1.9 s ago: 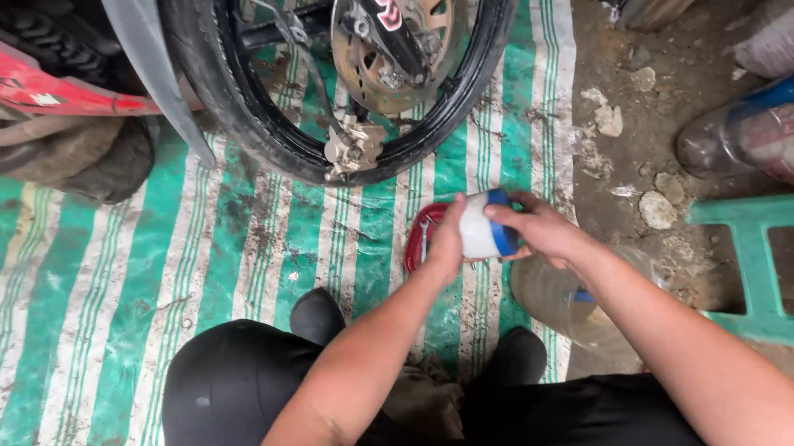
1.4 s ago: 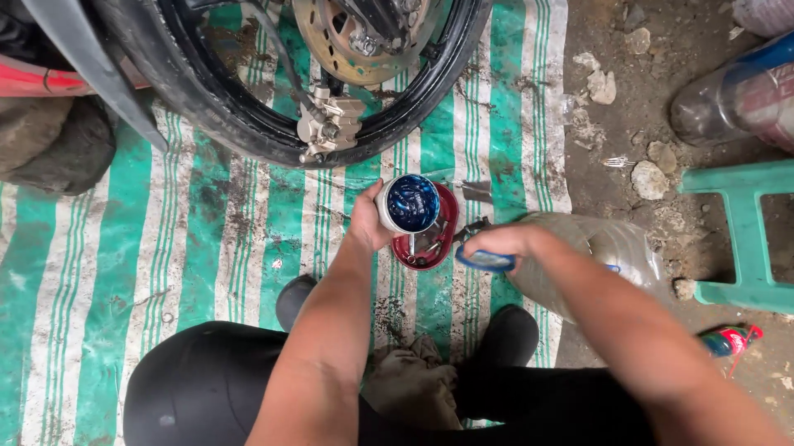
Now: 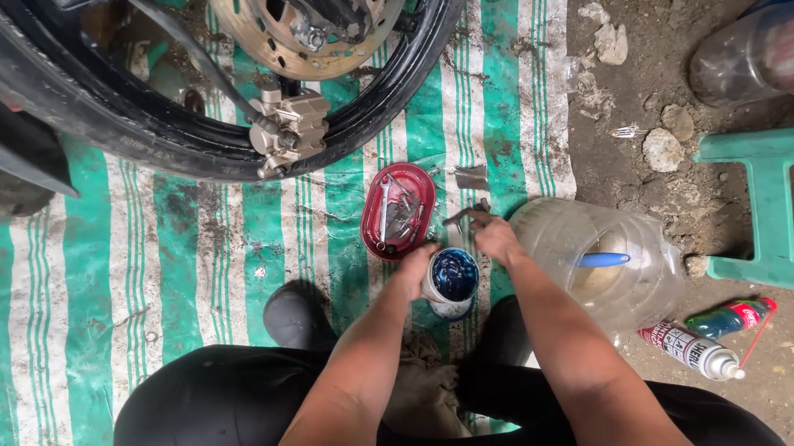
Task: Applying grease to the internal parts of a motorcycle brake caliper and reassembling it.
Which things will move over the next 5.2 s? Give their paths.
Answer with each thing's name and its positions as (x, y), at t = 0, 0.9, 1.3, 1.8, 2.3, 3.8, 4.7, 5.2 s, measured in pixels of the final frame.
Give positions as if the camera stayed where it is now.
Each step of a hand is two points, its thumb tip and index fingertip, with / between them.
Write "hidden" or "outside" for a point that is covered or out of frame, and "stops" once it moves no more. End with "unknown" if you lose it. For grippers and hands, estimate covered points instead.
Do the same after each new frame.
white tub of blue grease: (452, 276) (466, 251) (471, 263) (469, 261) (455, 270) stops
metal brake caliper on hose: (289, 128) (289, 128) (289, 128) (289, 128) (289, 128) (442, 234) (369, 211) (410, 249)
left hand: (437, 242)/(444, 257) (454, 264)/(447, 217) (456, 288)/(457, 234) (454, 287)/(454, 231) (376, 178)/(349, 157) (408, 215)/(396, 148) (297, 164)/(333, 146) (324, 175)/(372, 170)
right hand: (479, 236)/(464, 215) (492, 279)/(482, 263) (457, 309)/(474, 299) (469, 296)/(463, 274) (565, 195)/(525, 183) (544, 262)/(587, 60) (516, 444)/(483, 385) (527, 376)/(498, 325)

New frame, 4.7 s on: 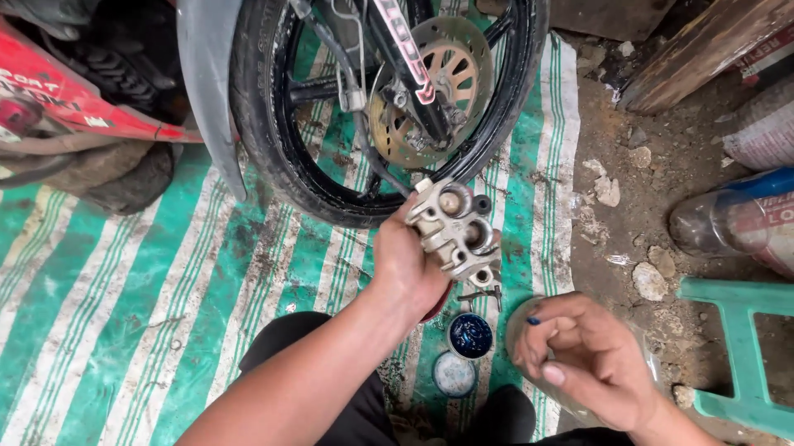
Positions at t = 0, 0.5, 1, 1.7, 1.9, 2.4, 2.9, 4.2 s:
metal brake caliper on hose: (454, 232) (477, 259) (461, 232) (476, 236) (470, 240) (453, 239) (423, 203) (444, 226)
left hand: (415, 195)/(444, 188) (432, 204)/(465, 206) (413, 197)/(438, 196) (418, 195)/(432, 212) (417, 194)/(441, 201) (413, 191)/(461, 187) (402, 196)/(425, 166) (403, 180)/(450, 170)
right hand: (543, 372)/(529, 323) (545, 357)/(531, 313) (537, 393)/(519, 364) (541, 401)/(531, 378) (545, 403)/(533, 380) (547, 407)/(536, 383) (553, 412)/(538, 388) (546, 412)/(526, 382)

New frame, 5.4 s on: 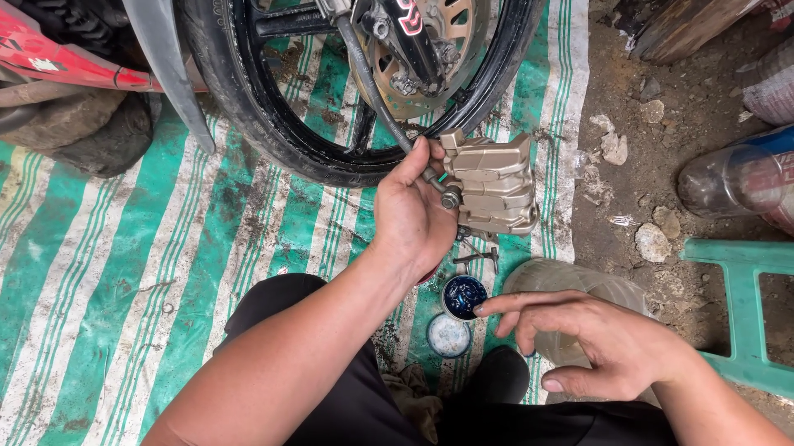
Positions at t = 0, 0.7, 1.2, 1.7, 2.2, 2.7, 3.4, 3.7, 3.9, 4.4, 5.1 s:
metal brake caliper on hose: (489, 183) (485, 183) (490, 184) (489, 186) (481, 195) (478, 195) (450, 164) (443, 178) (440, 187) (470, 182) (428, 162)
left hand: (416, 139)/(435, 156) (415, 123)/(439, 144) (414, 140)/(435, 161) (413, 144)/(432, 165) (411, 137)/(434, 159) (411, 129)/(437, 154) (403, 122)/(420, 127) (408, 122)/(444, 122) (423, 120)/(450, 133) (427, 128)/(443, 139) (403, 128)/(392, 132)
right hand: (552, 389)/(536, 361) (570, 336)/(511, 237) (521, 331)/(500, 240) (515, 309)/(503, 236) (530, 302)/(523, 247) (495, 334)/(484, 248) (496, 316)/(489, 300) (517, 283)/(503, 268) (516, 284)/(509, 270) (510, 287)/(504, 270) (501, 244)/(485, 233)

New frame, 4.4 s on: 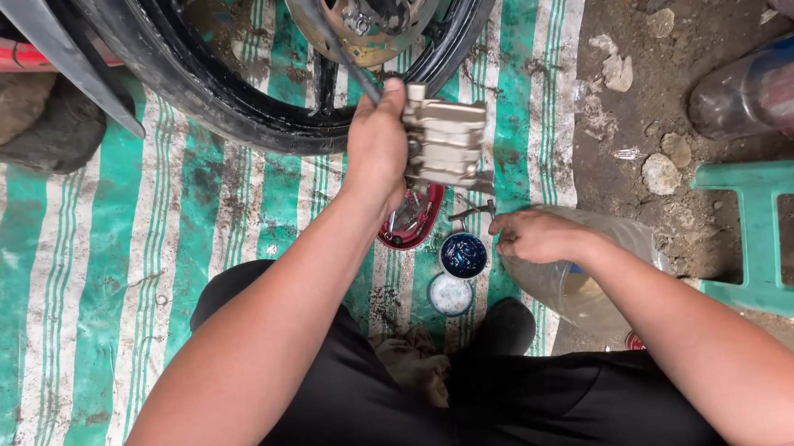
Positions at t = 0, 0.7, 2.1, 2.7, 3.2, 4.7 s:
metal brake caliper on hose: (444, 141) (400, 121) (354, 113) stops
dark caliper bracket with slide pins: (473, 211) (473, 211) (498, 199) (501, 178) (454, 169) (470, 180)
left hand: (389, 85)/(410, 95) (367, 87)/(356, 93) (462, 157)/(461, 161) (501, 207)/(494, 174) (451, 130)/(462, 155) (480, 131)/(473, 177)
right hand: (503, 248)/(496, 230) (494, 201)/(478, 192) (518, 174)/(522, 160) (552, 152)/(547, 147) (523, 231)/(544, 144) (502, 241)/(516, 175)

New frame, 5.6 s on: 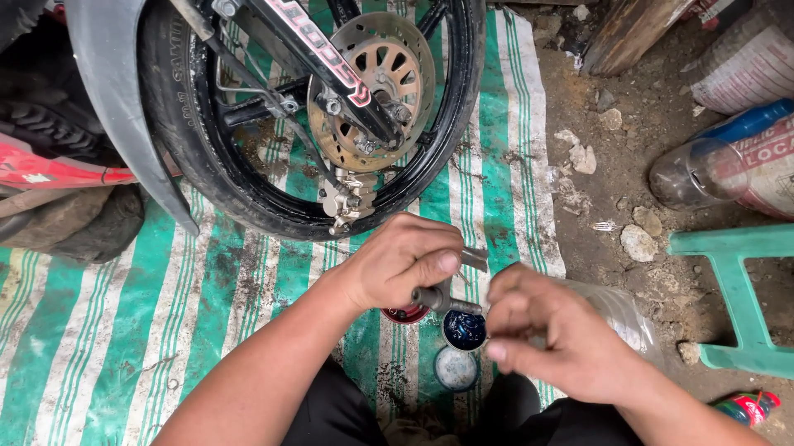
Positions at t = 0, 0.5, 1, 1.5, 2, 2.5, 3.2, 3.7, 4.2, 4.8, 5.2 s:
dark caliper bracket with slide pins: (437, 295) (430, 282) (426, 295) (417, 279) (438, 227) (455, 252) (434, 210) (451, 211) (445, 212) (439, 217) (455, 226)
left hand: (461, 258)/(435, 275) (449, 240)/(426, 264) (445, 258)/(420, 263) (438, 233)/(410, 251) (429, 186)/(427, 231) (457, 216)/(453, 250) (418, 188)/(422, 235) (435, 186)/(443, 217) (430, 187)/(440, 224) (424, 206)/(445, 220) (438, 215)/(459, 230)
right hand: (493, 352)/(496, 345) (496, 354)/(485, 321) (469, 340)/(469, 281) (500, 354)/(492, 278) (527, 334)/(524, 219) (510, 308)/(520, 259) (472, 314)/(445, 269) (492, 339)/(491, 330) (483, 345)/(479, 333) (522, 295)/(508, 235) (498, 294)/(486, 230)

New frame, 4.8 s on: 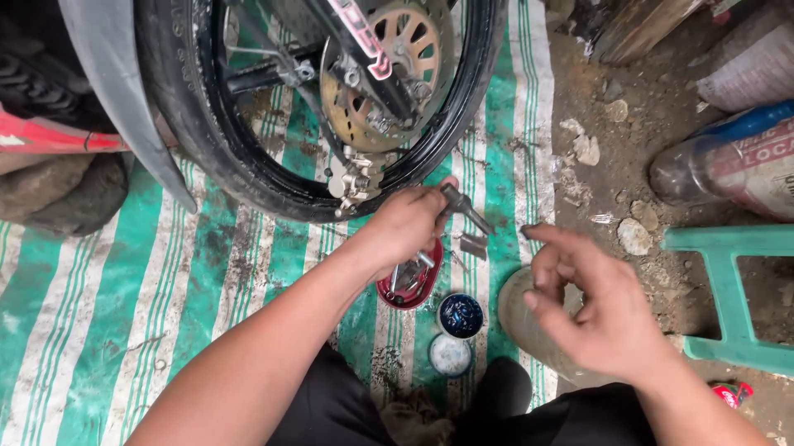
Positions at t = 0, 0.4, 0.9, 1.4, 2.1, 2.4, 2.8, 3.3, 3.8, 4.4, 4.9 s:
dark caliper bracket with slide pins: (452, 208) (468, 218) (465, 213) (477, 221) (470, 221) (479, 215) (468, 207) (490, 233) (487, 233) (485, 235) (469, 228)
left hand: (438, 196)/(458, 211) (452, 206)/(471, 223) (447, 199)/(462, 224) (462, 204)/(468, 215) (468, 197)/(464, 217) (465, 202)/(479, 214) (455, 197)/(471, 209) (480, 205)/(473, 228) (476, 206)/(465, 227) (479, 205)/(468, 224) (468, 203)/(469, 225)
right hand: (535, 296)/(527, 233) (510, 292)/(504, 226) (517, 279)/(496, 233) (495, 320)/(500, 225) (505, 317)/(505, 222) (480, 304)/(513, 219) (476, 301)/(490, 234) (508, 328)/(502, 232) (491, 341)/(505, 230) (482, 319)/(502, 232) (553, 330)/(516, 295)

